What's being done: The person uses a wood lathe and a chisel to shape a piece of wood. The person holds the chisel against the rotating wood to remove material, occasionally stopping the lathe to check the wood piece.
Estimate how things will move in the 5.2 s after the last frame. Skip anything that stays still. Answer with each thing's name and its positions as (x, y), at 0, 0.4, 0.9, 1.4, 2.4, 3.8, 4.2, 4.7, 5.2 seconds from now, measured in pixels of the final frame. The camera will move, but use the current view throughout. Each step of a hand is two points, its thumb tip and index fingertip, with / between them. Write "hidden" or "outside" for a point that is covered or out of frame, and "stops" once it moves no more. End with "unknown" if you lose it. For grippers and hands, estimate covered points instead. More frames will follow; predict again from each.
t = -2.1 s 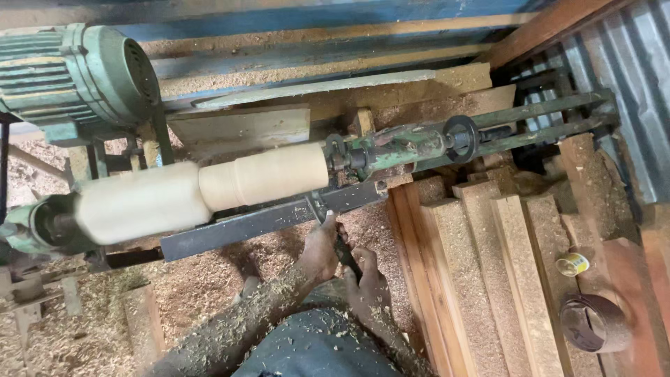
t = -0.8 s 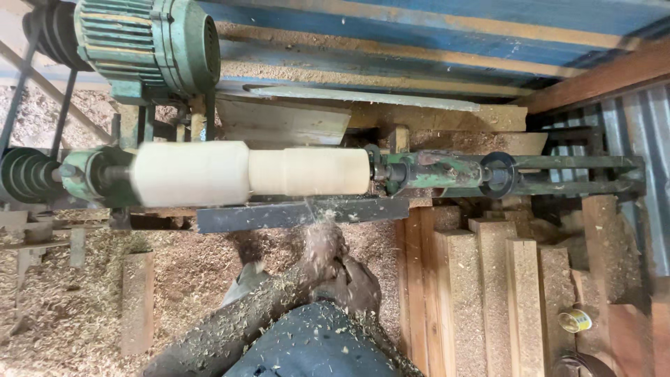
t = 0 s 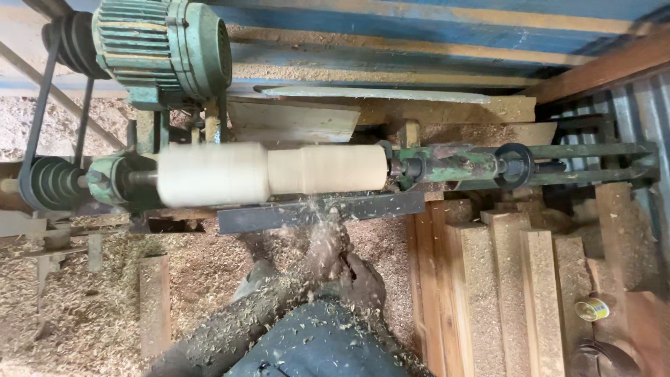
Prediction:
dark metal chisel: (331, 239) (326, 238) (328, 240) (356, 235) (394, 237) (363, 234) (354, 232) (338, 232) (329, 232)
left hand: (319, 226)/(330, 224) (315, 227)/(327, 225) (318, 228)/(331, 225) (349, 224)/(367, 218) (382, 211)/(399, 220) (337, 230)/(325, 221) (355, 228)/(353, 226) (344, 216)/(349, 222) (336, 223)/(333, 226)
right hand: (344, 267)/(337, 269) (340, 265)/(326, 276) (337, 270)/(326, 282) (369, 260)/(364, 261) (405, 260)/(397, 261) (395, 277)/(383, 257) (389, 262)/(370, 259) (355, 253)/(352, 242) (340, 254)/(339, 246)

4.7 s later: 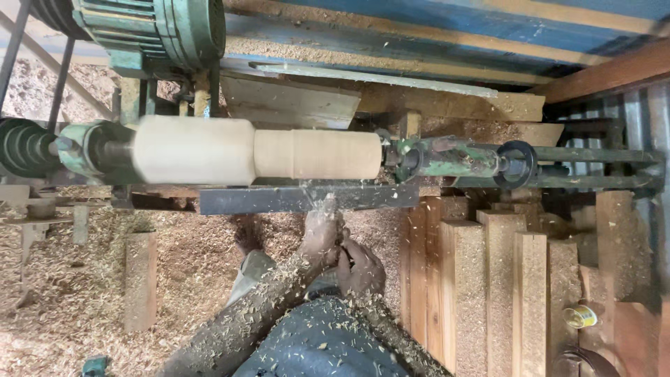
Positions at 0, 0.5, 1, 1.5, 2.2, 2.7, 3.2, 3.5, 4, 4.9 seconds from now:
dark metal chisel: (330, 226) (320, 225) (342, 233) (383, 236) (368, 233) (369, 235) (358, 248) (366, 250) (402, 246) (390, 234)
black tailstock handwheel: (515, 165) (515, 165) (515, 165) (515, 165) (515, 165) (515, 165) (528, 171) (525, 172) stops
left hand: (337, 210)/(341, 217) (328, 216)/(326, 219) (351, 208)/(359, 217) (379, 219)/(395, 215) (371, 224)/(372, 220) (372, 227)/(367, 207) (363, 216)/(370, 224) (370, 217)/(376, 226) (401, 212)/(409, 225) (396, 209)/(409, 220)
right hand: (345, 249)/(343, 238) (329, 251)/(328, 241) (354, 261)/(355, 250) (396, 264)/(389, 262) (392, 279)/(372, 265) (371, 266)/(363, 256) (552, 154)/(551, 152) (528, 139)/(538, 149) (421, 248)/(430, 233) (404, 258)/(404, 248)

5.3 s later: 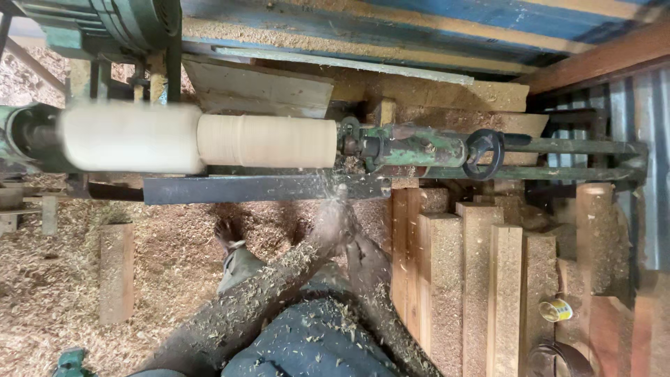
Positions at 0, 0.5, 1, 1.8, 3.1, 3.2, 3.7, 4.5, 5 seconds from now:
dark metal chisel: (340, 218) (333, 215) (317, 210) (298, 211) (279, 215) (278, 214) (269, 220) (320, 219) (311, 216)
left hand: (336, 195)/(346, 197) (336, 190)/(345, 199) (320, 187)/(328, 199) (312, 208)/(309, 205) (290, 197)/(290, 203) (290, 198)/(290, 205) (280, 194)/(284, 206) (324, 190)/(333, 204) (313, 187)/(322, 202)
right hand: (353, 241)/(356, 231) (341, 243)/(345, 227) (331, 235)/(327, 232) (300, 240)/(300, 233) (282, 239)/(285, 233) (281, 240)/(283, 233) (278, 241)/(271, 237) (331, 242)/(330, 231) (327, 242)/(329, 230)

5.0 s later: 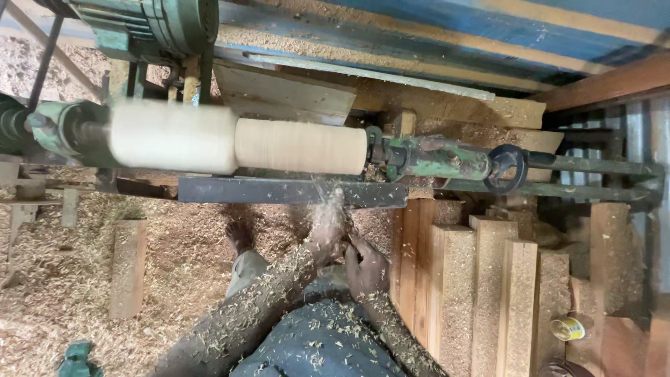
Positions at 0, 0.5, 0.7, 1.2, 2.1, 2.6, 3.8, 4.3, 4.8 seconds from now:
dark metal chisel: (336, 222) (329, 219) (324, 218) (313, 219) (302, 223) (303, 224) (332, 218) (322, 221) (314, 219)
left hand: (339, 194)/(346, 209) (333, 191)/(341, 204) (327, 190)/(335, 204) (321, 201)/(327, 208) (312, 205)/(311, 221) (312, 197)/(317, 213) (334, 194)/(344, 212) (327, 196)/(333, 214) (322, 196)/(327, 212)
right hand: (352, 247)/(354, 236) (340, 245)/(338, 239) (334, 244)/(327, 240) (323, 243)/(327, 235) (309, 248)/(309, 251) (310, 254)/(311, 246) (339, 246)/(334, 243) (331, 247)/(334, 237) (318, 241)/(315, 237)

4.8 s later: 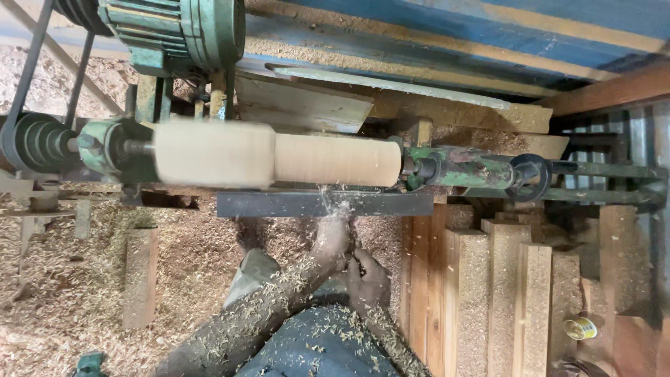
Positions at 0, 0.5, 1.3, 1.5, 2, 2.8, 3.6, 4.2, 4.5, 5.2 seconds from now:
dark metal chisel: (340, 232) (334, 233) (324, 234) (353, 237) (362, 235) (341, 241) (375, 239) (364, 239) (362, 242) (405, 245)
left hand: (344, 209)/(349, 224) (340, 210)/(346, 221) (333, 211)/(339, 222) (361, 213)/(368, 225) (367, 216)/(369, 228) (350, 221)/(350, 233) (380, 217)/(384, 229) (375, 215)/(374, 233) (375, 211)/(375, 232) (406, 222)/(409, 234)
right hand: (349, 256)/(344, 251) (341, 259)/(331, 257) (336, 264)/(338, 253) (359, 267)/(354, 258) (376, 262)/(371, 258) (349, 268)/(348, 263) (378, 265)/(373, 252) (380, 274)/(369, 257) (371, 265)/(367, 259) (420, 273)/(415, 267)

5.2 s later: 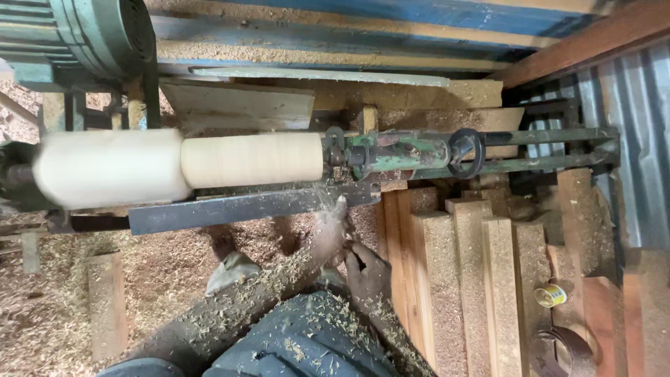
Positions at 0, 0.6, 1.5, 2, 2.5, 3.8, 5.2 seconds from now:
dark metal chisel: (338, 228) (324, 225) (315, 220) (335, 220) (332, 221) (298, 224) (271, 229)
left hand: (340, 204)/(346, 215) (319, 205)/(328, 210) (311, 207)/(321, 207) (332, 196)/(343, 196) (320, 204)/(340, 202) (302, 198)/(317, 221) (259, 217)/(281, 210)
right hand: (351, 255)/(348, 249) (337, 254)/(339, 243) (325, 245)/(321, 244) (344, 246)/(339, 245) (336, 254)/(340, 246) (317, 254)/(303, 253) (278, 259)/(272, 257)

